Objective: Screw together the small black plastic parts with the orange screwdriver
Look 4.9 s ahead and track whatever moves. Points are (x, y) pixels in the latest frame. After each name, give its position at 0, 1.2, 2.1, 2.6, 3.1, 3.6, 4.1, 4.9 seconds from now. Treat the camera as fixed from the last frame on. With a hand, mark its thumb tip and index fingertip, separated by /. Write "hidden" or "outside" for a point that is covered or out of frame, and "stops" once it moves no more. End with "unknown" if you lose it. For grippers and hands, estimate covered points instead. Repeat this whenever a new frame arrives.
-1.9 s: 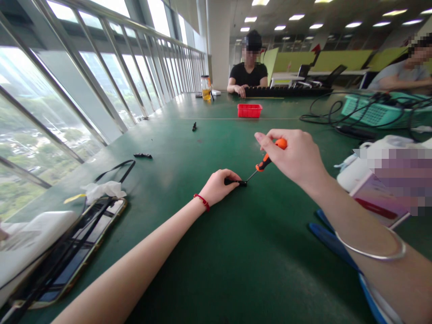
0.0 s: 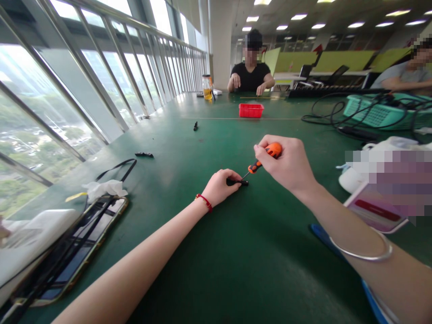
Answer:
orange and black screwdriver: (259, 164) (255, 158) (255, 161) (257, 166) (255, 164) (254, 159) stops
right hand: (255, 149)/(262, 160) (253, 157)/(256, 140) (251, 156)/(256, 143) (251, 147)/(259, 153) (249, 152)/(253, 151) (244, 159)/(250, 143) (247, 156)/(256, 142) (245, 160)/(255, 138)

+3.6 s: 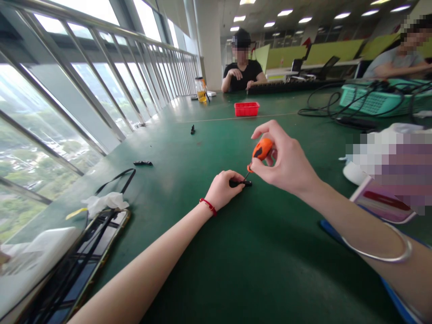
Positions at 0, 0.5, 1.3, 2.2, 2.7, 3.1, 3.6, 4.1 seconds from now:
orange and black screwdriver: (256, 159) (254, 156) (254, 157) (277, 152) (257, 172) (256, 175) stops
right hand: (246, 160)/(251, 143) (248, 157)/(257, 142) (247, 161)/(255, 137) (269, 155)/(265, 152) (255, 184)/(251, 179) (253, 186)/(251, 183) stops

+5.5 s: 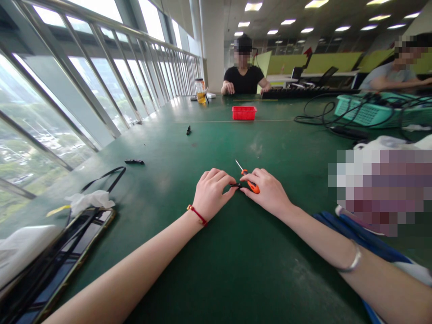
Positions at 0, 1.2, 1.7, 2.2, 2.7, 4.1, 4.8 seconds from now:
orange and black screwdriver: (248, 178) (264, 169) (263, 169) (256, 173) stops
small black plastic part: (238, 185) (232, 186) (234, 186) (233, 186) (192, 178) (152, 186) (151, 185)
left hand: (236, 186)/(234, 186) (237, 199)/(236, 196) (239, 198)/(238, 197) (240, 210)/(239, 208) (201, 196)/(199, 195) (157, 184)/(152, 185) (156, 186)/(153, 186)
right hand: (244, 188)/(242, 183) (260, 174)/(257, 173) (259, 175)/(256, 173) (256, 181)/(252, 179) stops

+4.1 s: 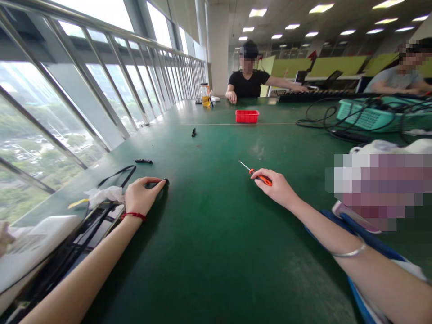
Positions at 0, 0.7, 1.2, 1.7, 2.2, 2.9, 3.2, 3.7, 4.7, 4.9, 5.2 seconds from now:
orange and black screwdriver: (257, 175) (257, 175) (264, 169) (263, 170) (272, 156) (258, 160) (257, 161) (258, 160) (254, 163) stops
small black plastic part: (161, 183) (160, 182) (236, 183) (237, 185) (236, 184) (234, 183) stops
left hand: (165, 181)/(160, 183) (164, 183)/(161, 183) (236, 186)/(238, 182) (236, 186)/(238, 185) stops
right hand: (257, 181)/(253, 181) (256, 181)/(252, 181) (262, 176)/(263, 166) (261, 175)/(263, 168) (271, 141)/(275, 152) (255, 144)/(263, 157) (254, 146)/(262, 158) (257, 145)/(265, 158) (251, 150)/(257, 159) (250, 155)/(254, 148) (250, 145)/(257, 159)

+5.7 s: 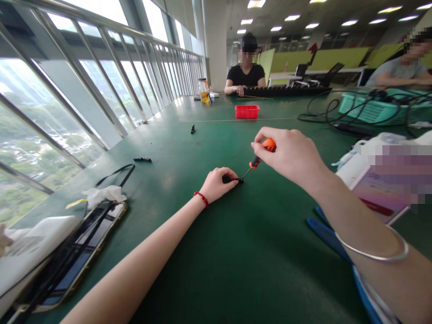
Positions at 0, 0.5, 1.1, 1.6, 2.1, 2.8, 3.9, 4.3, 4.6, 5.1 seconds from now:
right hand: (254, 146)/(258, 149) (254, 151)/(256, 143) (255, 146)/(259, 150) (253, 145)/(259, 144) (256, 142)/(259, 143) (257, 146)/(259, 138) (254, 142)/(259, 149) (253, 142)/(261, 154) (252, 148)/(258, 157) (245, 152)/(249, 160)

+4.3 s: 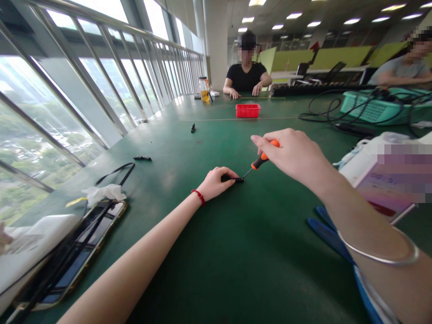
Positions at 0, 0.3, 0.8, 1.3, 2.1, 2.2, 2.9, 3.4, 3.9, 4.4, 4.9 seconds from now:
orange and black screwdriver: (259, 160) (257, 159) (250, 160) (250, 160) (249, 163) (249, 163) (248, 164) (247, 159) (248, 163) (249, 163) (247, 158)
right hand: (255, 141)/(263, 153) (253, 147)/(259, 156) (246, 151)/(250, 159) (246, 151)/(249, 159) (242, 153)/(246, 149) (241, 149)/(249, 155) (241, 149)/(247, 152) (240, 155)/(247, 139) (237, 151)/(247, 147) (242, 146)/(249, 145) (242, 152)/(248, 135)

